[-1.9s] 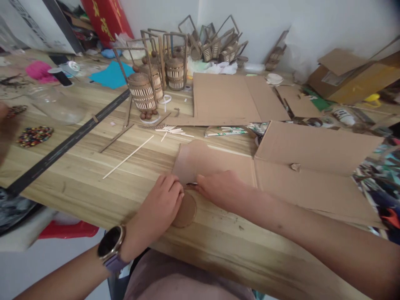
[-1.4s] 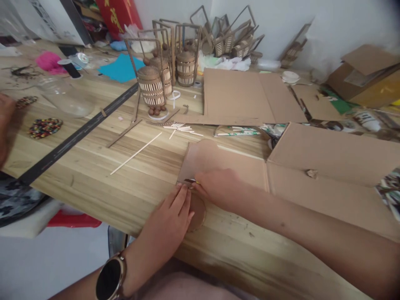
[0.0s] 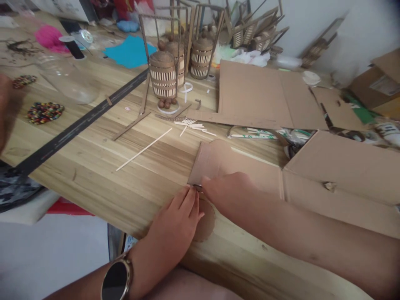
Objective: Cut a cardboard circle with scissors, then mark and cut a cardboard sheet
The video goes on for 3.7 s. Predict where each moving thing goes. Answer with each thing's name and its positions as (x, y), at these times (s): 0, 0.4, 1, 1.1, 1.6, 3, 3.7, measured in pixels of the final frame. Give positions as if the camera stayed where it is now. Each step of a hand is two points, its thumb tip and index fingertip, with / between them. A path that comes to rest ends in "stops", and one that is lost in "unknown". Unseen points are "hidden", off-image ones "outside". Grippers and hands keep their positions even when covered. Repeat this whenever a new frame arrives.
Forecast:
yellow and black utility knife: hidden (210, 193) (243, 202) (237, 188) (205, 187) (202, 189) (245, 198)
left hand: (198, 209)/(197, 192) (198, 209)/(196, 193) (203, 212)/(204, 193) (205, 213)/(203, 194) (206, 212)/(203, 193) (203, 209)/(202, 193) (202, 209)/(200, 194)

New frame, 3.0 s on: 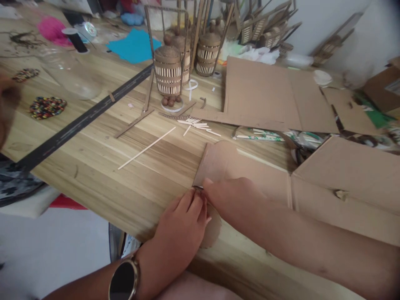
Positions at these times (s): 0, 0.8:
yellow and black utility knife: (205, 191) (249, 202)
right hand: (219, 196)/(214, 196) (237, 199)/(241, 203)

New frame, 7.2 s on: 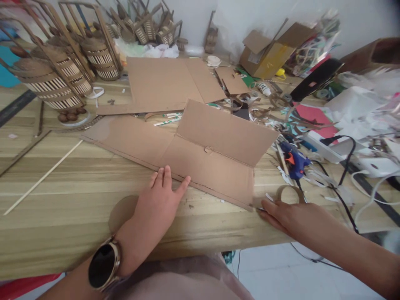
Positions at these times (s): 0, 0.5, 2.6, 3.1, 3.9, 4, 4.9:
long creased cardboard sheet with flap: (193, 153) (194, 152) (166, 149) (169, 151) (166, 155) (165, 157) (163, 122)
yellow and black utility knife: (269, 213) (286, 194) (316, 221) stops
left hand: (164, 189)/(184, 177) (172, 192)/(182, 177) (113, 127)/(117, 133) (145, 132)/(145, 128) (160, 138)/(151, 147) (158, 141)/(149, 151) (57, 187)/(132, 157)
right hand: (261, 210)/(271, 215) (275, 195)/(278, 200) (226, 130)/(222, 135) (224, 133)/(215, 130) (223, 141)/(216, 135) (225, 144)/(218, 139) (269, 154)/(260, 160)

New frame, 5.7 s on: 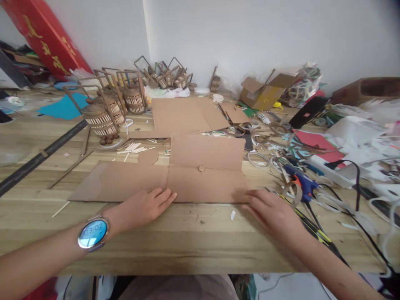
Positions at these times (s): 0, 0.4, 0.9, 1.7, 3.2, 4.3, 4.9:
yellow and black utility knife: (316, 232) (295, 212) (298, 207) (305, 198) (329, 118) (290, 201) (282, 202)
left hand: (152, 199)/(173, 197) (163, 199)/(173, 199) (188, 200)/(176, 203) (188, 199)/(177, 204) (186, 200)/(177, 204) (188, 200)/(177, 204) (187, 202)/(185, 200)
right hand: (246, 204)/(241, 200) (293, 218)/(295, 210) unknown

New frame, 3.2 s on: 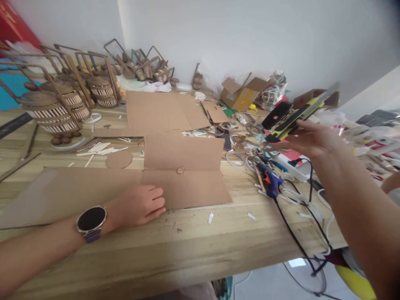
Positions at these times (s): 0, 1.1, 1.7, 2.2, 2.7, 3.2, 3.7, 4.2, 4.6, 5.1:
long creased cardboard sheet with flap: (156, 180) (157, 180) (157, 180) (158, 174) (158, 175) (159, 173) (160, 173) (158, 172) (160, 173) (166, 162)
yellow and black utility knife: (294, 122) (262, 199) (255, 200) (255, 198) (253, 202) (251, 202) (249, 209) (241, 208) (240, 206) (251, 193)
left hand: (163, 205)/(152, 211) (164, 206)/(152, 211) (164, 208)/(162, 206) (168, 202)/(184, 197) (171, 203)/(185, 195) (179, 201)/(191, 192) (180, 200)/(191, 192) (179, 202)/(189, 191) (149, 211)/(160, 167) (157, 195)/(168, 163)
right hand: (290, 123)/(296, 121) (249, 197)/(247, 186) (251, 203)/(241, 190) (249, 201)/(240, 189) (250, 205)/(242, 193) (248, 204)/(241, 191) (247, 209)/(241, 196) (239, 209)/(234, 196) (237, 207)/(233, 195) (248, 195)/(244, 179)

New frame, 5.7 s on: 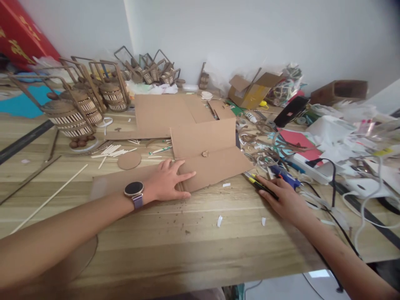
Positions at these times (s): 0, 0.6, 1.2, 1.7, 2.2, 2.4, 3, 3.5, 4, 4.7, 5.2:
yellow and black utility knife: (264, 188) (257, 196) (249, 197) (242, 198) (236, 200) (233, 204) (221, 212) (244, 199) (224, 206) (226, 200) (225, 207)
left hand: (190, 195)/(194, 174) (190, 194)/(194, 175) (190, 193)/(194, 175) (192, 195)/(196, 175) (190, 185)/(196, 174) (189, 183)/(196, 174) (187, 180)/(194, 172) (177, 169)/(177, 168) (180, 173)/(179, 169) (181, 192)/(188, 178) (181, 191)/(187, 177)
right hand: (259, 189)/(254, 176) (256, 197)/(249, 184) (247, 198)/(241, 185) (241, 200)/(234, 187) (234, 201)/(229, 188) (232, 205)/(227, 190) (224, 218)/(214, 203) (243, 202)/(237, 189) (224, 207)/(216, 193) (224, 202)/(216, 189) (223, 208)/(216, 193)

